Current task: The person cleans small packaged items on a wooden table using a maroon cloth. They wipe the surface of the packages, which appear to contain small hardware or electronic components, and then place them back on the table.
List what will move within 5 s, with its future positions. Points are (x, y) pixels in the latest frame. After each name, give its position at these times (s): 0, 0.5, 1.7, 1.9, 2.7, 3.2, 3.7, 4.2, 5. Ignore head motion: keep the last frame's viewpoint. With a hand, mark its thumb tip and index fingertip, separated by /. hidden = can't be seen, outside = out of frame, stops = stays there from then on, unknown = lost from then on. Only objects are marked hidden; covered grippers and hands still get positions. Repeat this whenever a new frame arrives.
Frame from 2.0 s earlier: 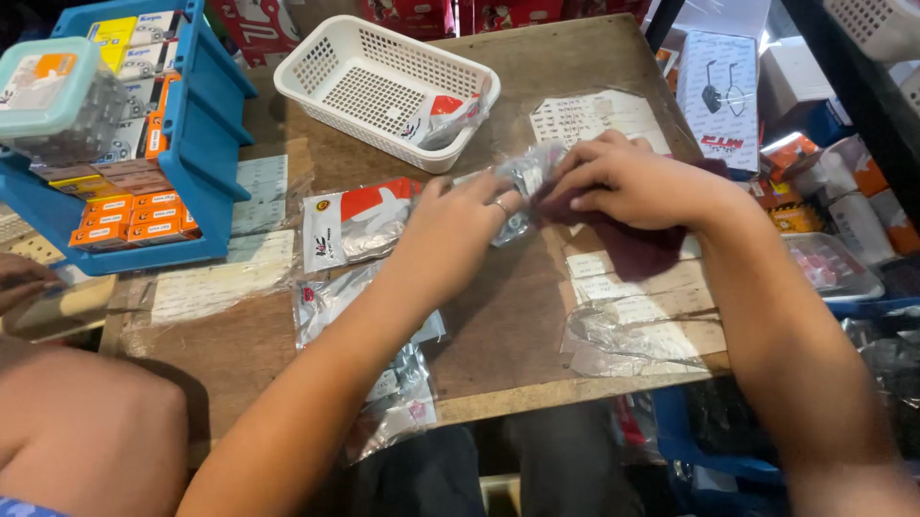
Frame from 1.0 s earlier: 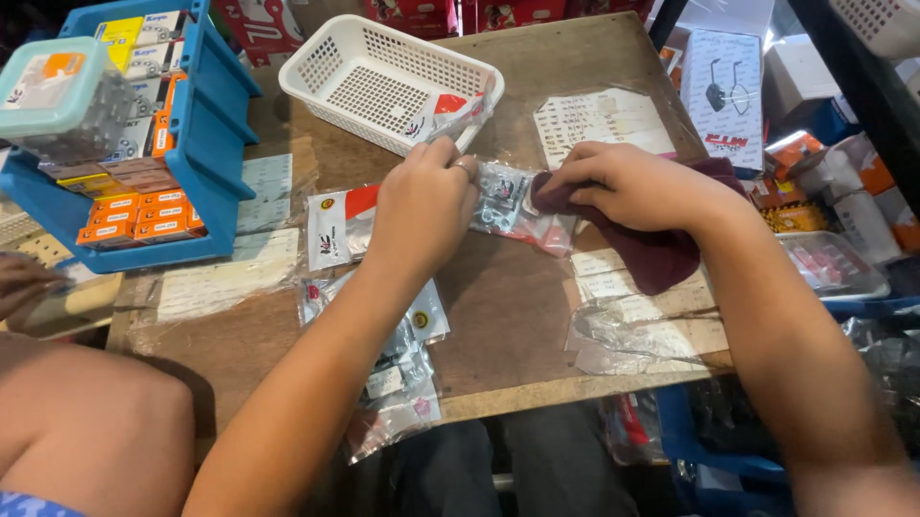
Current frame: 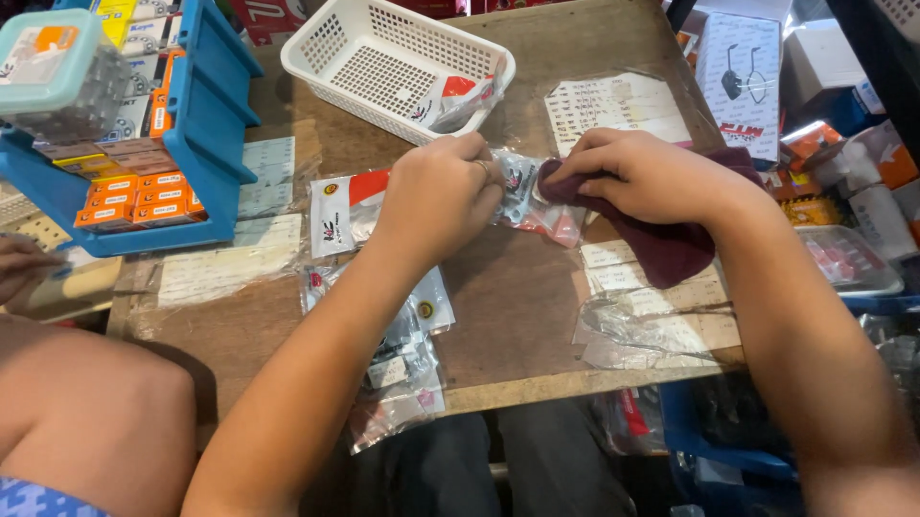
maroon cloth: (658, 227) (654, 229) (675, 195) (678, 191) (661, 188) (694, 219) (689, 231) (689, 217) (708, 200)
clear plastic packet of small metal parts: (535, 200) (528, 200) (522, 182) (525, 181) (553, 190) (559, 193) (534, 208) (538, 211) (546, 214)
left hand: (491, 188)/(486, 188) (487, 183)/(480, 184) (491, 204)/(488, 185) (485, 203)/(490, 187) (523, 191)/(530, 181) (505, 207)/(536, 182) (491, 193)/(516, 175) (527, 233)/(534, 166) (532, 236)/(539, 171)
right hand: (588, 192)/(561, 189) (586, 196)/(560, 191) (532, 204)/(540, 150) (532, 201)/(542, 159) (623, 79)/(618, 47) (625, 178)/(607, 171) (608, 199)/(588, 196) (590, 167)/(566, 163) (585, 186)/(572, 197)

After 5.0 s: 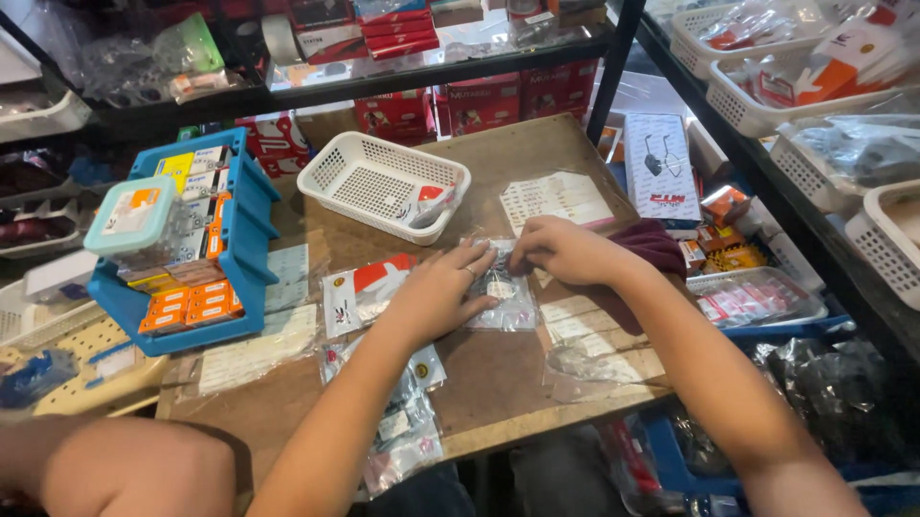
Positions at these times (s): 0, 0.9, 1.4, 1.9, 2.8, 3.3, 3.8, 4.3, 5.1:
clear plastic packet of small metal parts: (502, 286) (500, 285) (486, 276) (475, 280) (507, 292) stops
left hand: (492, 305)/(492, 252) (490, 305)/(491, 253) (470, 297)/(472, 254) (459, 265)/(458, 244) (488, 266)/(493, 257) (495, 286)/(500, 259) (488, 269)/(501, 236) (485, 284)/(493, 228) (477, 287)/(497, 262)
right hand: (531, 260)/(521, 269) (537, 263)/(530, 279) (534, 240)/(522, 236) (499, 269)/(482, 244) (525, 250)/(521, 240) (520, 248)/(517, 239) stops

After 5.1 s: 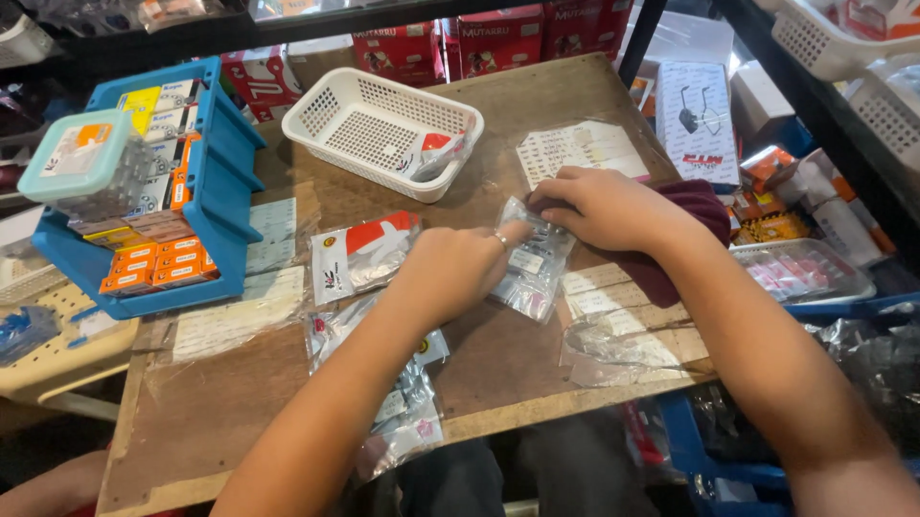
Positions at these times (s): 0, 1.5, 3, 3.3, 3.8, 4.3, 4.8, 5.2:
maroon cloth: (658, 234) (655, 234) (641, 254) stops
left hand: (497, 256)/(519, 228) (497, 249)/(529, 216) (491, 232)/(513, 193) (487, 252)/(506, 234) (494, 255)/(513, 234) (494, 240)/(499, 196) (490, 245)/(503, 236) (490, 241)/(502, 211)

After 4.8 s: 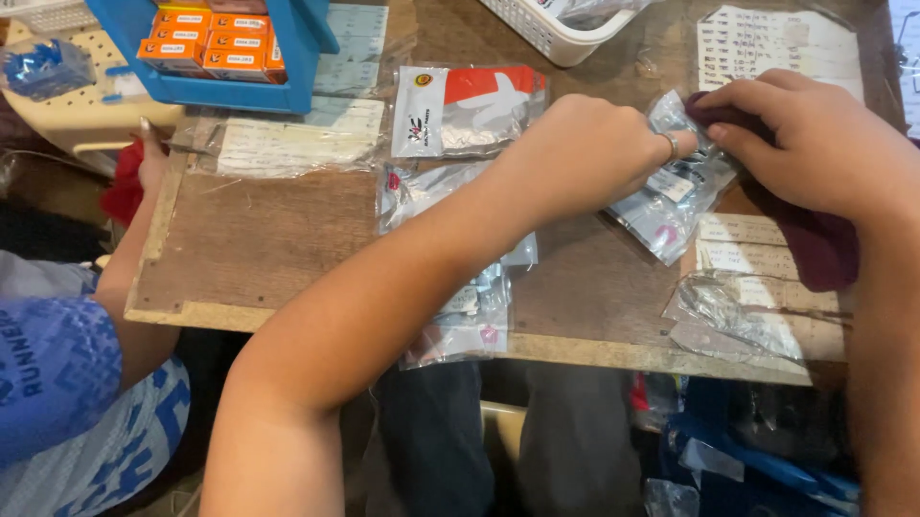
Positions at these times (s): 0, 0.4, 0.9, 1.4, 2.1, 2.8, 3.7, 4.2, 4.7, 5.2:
maroon cloth: (816, 218) (817, 218) (819, 217) (841, 212) (857, 204) (862, 204) (866, 203) (864, 205) (862, 204) (868, 208)
clear plastic packet of small metal parts: (671, 180) (671, 182) (669, 187) (671, 195) (689, 191) (685, 188) (678, 185) (697, 189) (681, 190) (679, 185)
left hand: (648, 148)/(668, 141) (649, 142)/(693, 106) (665, 121)/(732, 51) (642, 176)/(655, 148) (654, 160)/(723, 103) (641, 177)/(678, 159) (625, 195)/(655, 170) (658, 155)/(725, 110) (633, 193)/(652, 173) (633, 198)/(675, 178)
right hand: (727, 132)/(710, 107) (724, 135)/(716, 105) (719, 139)/(704, 112) (725, 151)/(712, 119) (717, 140)/(709, 115) (725, 137)/(712, 116) stops

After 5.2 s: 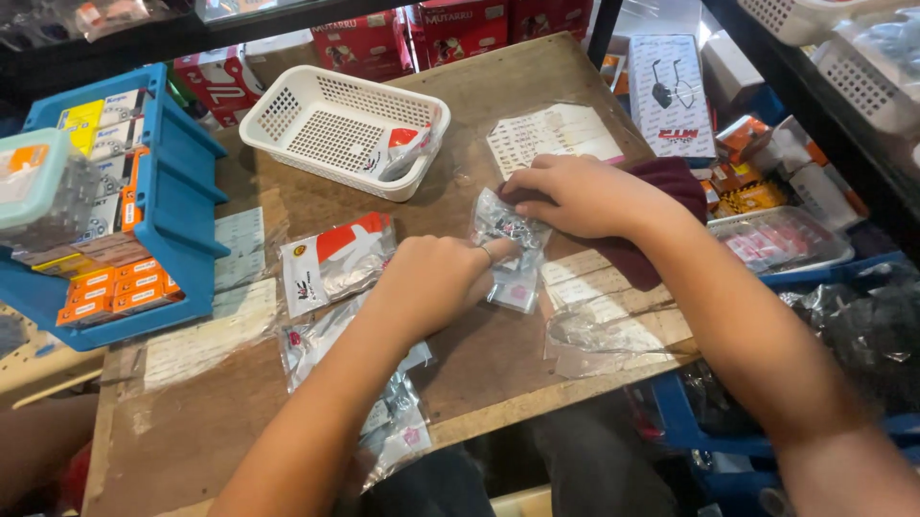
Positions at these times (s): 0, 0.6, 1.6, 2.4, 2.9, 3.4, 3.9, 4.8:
left hand: (479, 274)/(505, 247) (470, 270)/(489, 246) (478, 263)/(487, 236) (468, 238)/(482, 194) (481, 268)/(472, 266) (482, 236)/(482, 210) (487, 234)/(475, 217) (512, 256)/(484, 254)
right hand: (523, 211)/(510, 196) (526, 232)/(512, 198) (520, 231)/(510, 199) stops

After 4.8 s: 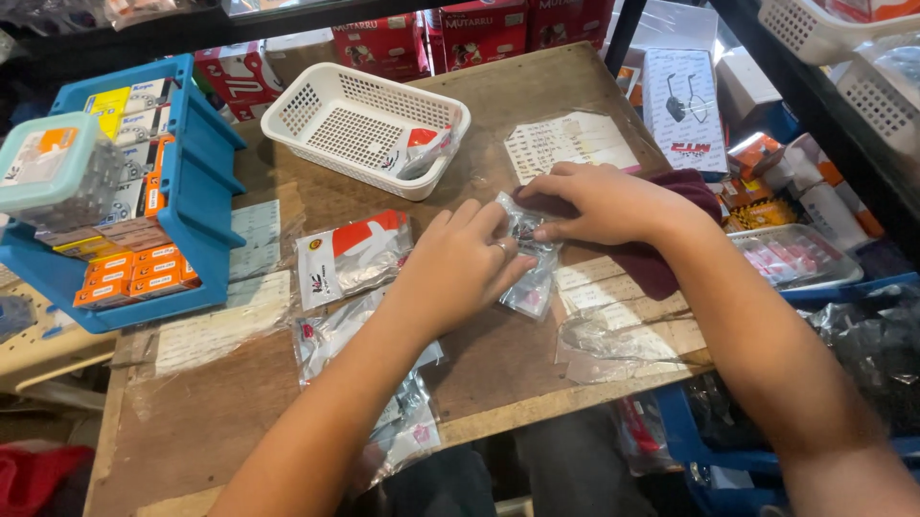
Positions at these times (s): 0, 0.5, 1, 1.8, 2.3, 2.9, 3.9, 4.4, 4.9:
left hand: (530, 257)/(501, 255) (521, 262)/(520, 228) (520, 276)/(506, 254) (528, 276)/(505, 271) (529, 278)/(512, 259) (529, 280)/(512, 253) (531, 277)/(507, 183) (504, 272)/(510, 258) (509, 275)/(503, 263)

